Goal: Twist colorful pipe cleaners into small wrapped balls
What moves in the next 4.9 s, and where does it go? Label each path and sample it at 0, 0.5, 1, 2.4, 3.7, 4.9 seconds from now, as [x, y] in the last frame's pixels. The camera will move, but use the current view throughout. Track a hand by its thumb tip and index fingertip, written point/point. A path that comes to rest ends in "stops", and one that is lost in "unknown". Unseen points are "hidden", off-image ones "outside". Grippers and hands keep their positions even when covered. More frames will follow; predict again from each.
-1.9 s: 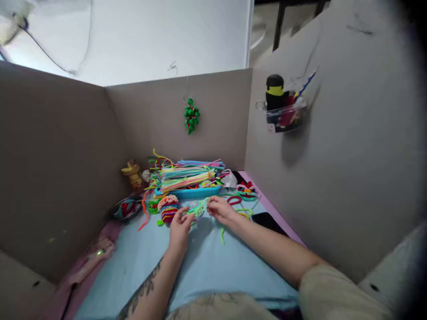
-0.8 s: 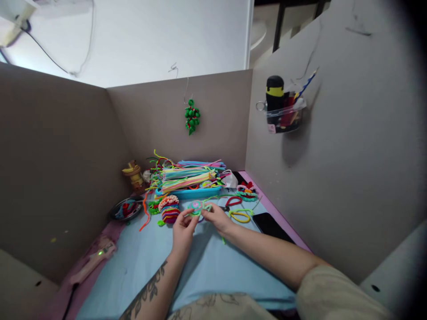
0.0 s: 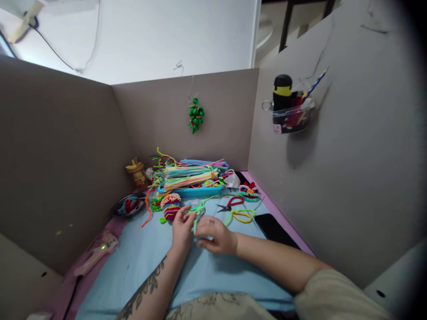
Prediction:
right hand: [199, 246]/[194, 242] [202, 209]/[208, 210] [203, 211]/[205, 213] [206, 204]/[207, 205] [207, 211]/[205, 212] [205, 218]/[203, 219]

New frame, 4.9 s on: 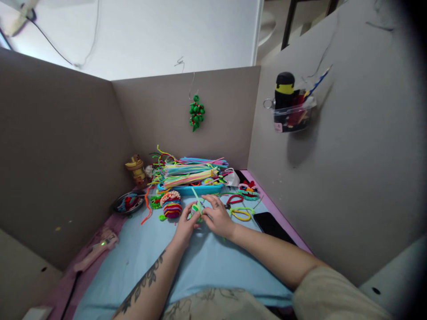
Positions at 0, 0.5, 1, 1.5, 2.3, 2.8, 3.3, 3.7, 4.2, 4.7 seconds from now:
left hand: [200, 212]/[196, 203] [201, 212]/[197, 205] [201, 212]/[196, 205] [202, 215]/[198, 204] [199, 213]/[196, 205] [200, 214]/[195, 205] [202, 216]/[197, 205] [207, 221]/[198, 204] [207, 224]/[199, 207] [206, 222]/[204, 208]
right hand: [204, 216]/[202, 217] [205, 214]/[202, 216] [206, 215]/[202, 216] [205, 209]/[203, 209] [202, 214]/[200, 212] [203, 214]/[204, 214] [203, 209]/[207, 211] [203, 209]/[208, 210] [201, 212]/[207, 213] [213, 203]/[206, 199]

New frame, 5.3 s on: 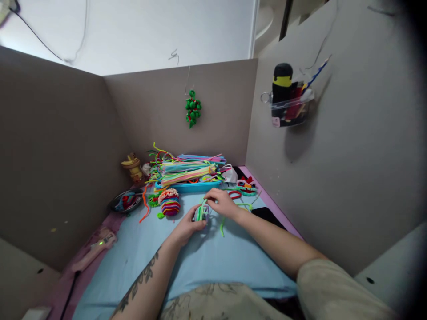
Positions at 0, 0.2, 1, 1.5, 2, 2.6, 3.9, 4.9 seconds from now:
green and pastel pipe cleaner ball: [201, 212] [200, 213] [200, 214] [199, 212] [198, 210] [197, 210] stops
left hand: [207, 222]/[204, 206] [207, 223]/[203, 205] [208, 222]/[202, 203] [207, 220]/[199, 202] [207, 219]/[198, 201] [200, 218]/[193, 199] [200, 213]/[190, 199] [202, 217]/[192, 198]
right hand: [210, 200]/[204, 201] [208, 202]/[203, 203] [205, 207]/[200, 207] [204, 204]/[203, 206] [204, 202]/[204, 204] [202, 206]/[203, 207] [198, 228]/[196, 230] [202, 209]/[201, 211]

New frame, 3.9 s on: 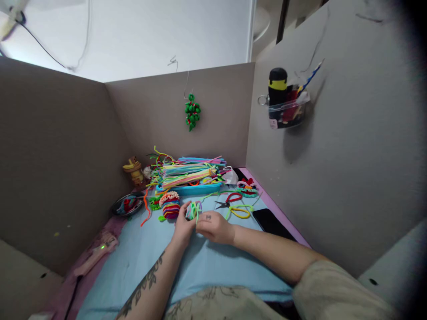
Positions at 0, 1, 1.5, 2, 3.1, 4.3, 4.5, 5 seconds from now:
green and pastel pipe cleaner ball: [193, 211] [195, 210] [202, 216] [205, 218] [200, 209] [199, 210] stops
left hand: [201, 216]/[190, 202] [203, 220]/[193, 200] [204, 219]/[203, 215] [205, 223]/[206, 218] [198, 214]/[196, 208] [198, 212]/[194, 212] [198, 212]/[191, 213] [197, 212]/[189, 212]
right hand: [198, 230]/[196, 233] [203, 212]/[201, 213] [205, 213]/[203, 215] [204, 212]/[203, 210] [203, 206]/[206, 208] [201, 211]/[204, 213] stops

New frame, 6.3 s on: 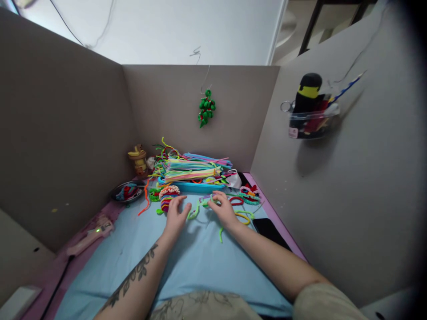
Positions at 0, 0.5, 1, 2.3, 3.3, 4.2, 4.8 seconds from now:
green and pastel pipe cleaner ball: [206, 203] [201, 206] [200, 208] [198, 204] [197, 210] stops
left hand: [190, 204]/[188, 200] [198, 210]/[197, 211] [196, 208]/[195, 213] [195, 207]/[191, 197] [202, 216]/[193, 202] [204, 215]/[196, 206] [203, 213]/[194, 206]
right hand: [209, 202]/[212, 203] [204, 210]/[207, 210] [204, 205]/[204, 209] [201, 210]/[205, 208] [205, 208]/[203, 208] [203, 211]/[205, 203] [202, 210]/[203, 208]

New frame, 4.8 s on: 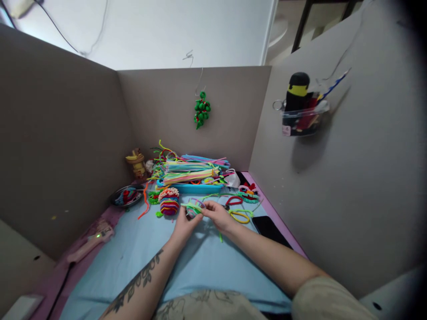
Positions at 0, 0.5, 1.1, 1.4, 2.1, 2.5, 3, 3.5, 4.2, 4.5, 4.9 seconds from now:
green and pastel pipe cleaner ball: [194, 208] [197, 209] [196, 214] [196, 212] [195, 207] [192, 207] [199, 217] stops
left hand: [202, 213]/[193, 208] [191, 206]/[188, 203] [190, 205]/[187, 211] [190, 205]/[188, 209] [201, 213]/[194, 198] [198, 211]/[192, 197] [204, 226]/[202, 206] [205, 225]/[202, 206] [205, 224]/[201, 205] stops
right hand: [201, 211]/[202, 209] [201, 209]/[202, 212] [200, 213]/[202, 215] [201, 213]/[203, 215] [199, 215]/[199, 212] [201, 218]/[197, 214] [209, 212]/[199, 208] [208, 212]/[202, 212] [205, 215]/[205, 212] [209, 220]/[202, 212] [205, 224]/[195, 210]

